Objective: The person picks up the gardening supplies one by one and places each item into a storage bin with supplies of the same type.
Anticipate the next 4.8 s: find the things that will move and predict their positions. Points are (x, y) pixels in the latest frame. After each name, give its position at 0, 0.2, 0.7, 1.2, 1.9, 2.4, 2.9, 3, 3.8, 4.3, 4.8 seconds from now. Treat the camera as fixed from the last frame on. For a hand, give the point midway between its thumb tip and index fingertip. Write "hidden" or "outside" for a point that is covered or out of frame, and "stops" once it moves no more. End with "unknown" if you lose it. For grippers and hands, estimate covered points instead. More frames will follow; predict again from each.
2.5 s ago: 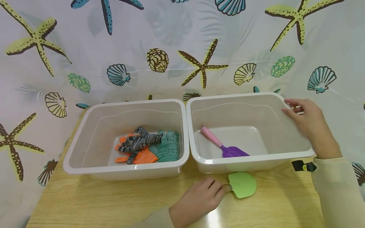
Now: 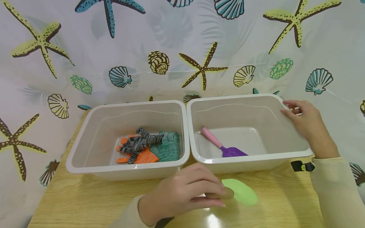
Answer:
green trowel with wooden handle: (233, 192) (232, 187) (224, 163) (217, 153) (221, 149) hidden hidden hidden (215, 156) stops
left hand: (223, 198) (218, 192) (208, 169) (210, 160) (221, 156) (227, 152) (226, 150) (226, 150) (219, 148) (197, 149) (156, 145)

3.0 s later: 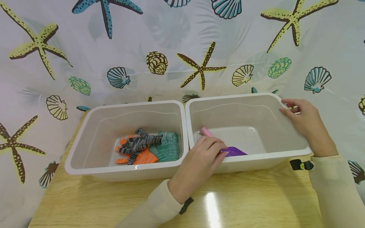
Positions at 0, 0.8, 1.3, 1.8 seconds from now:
left hand: (224, 150) (217, 148) (195, 149) (154, 146)

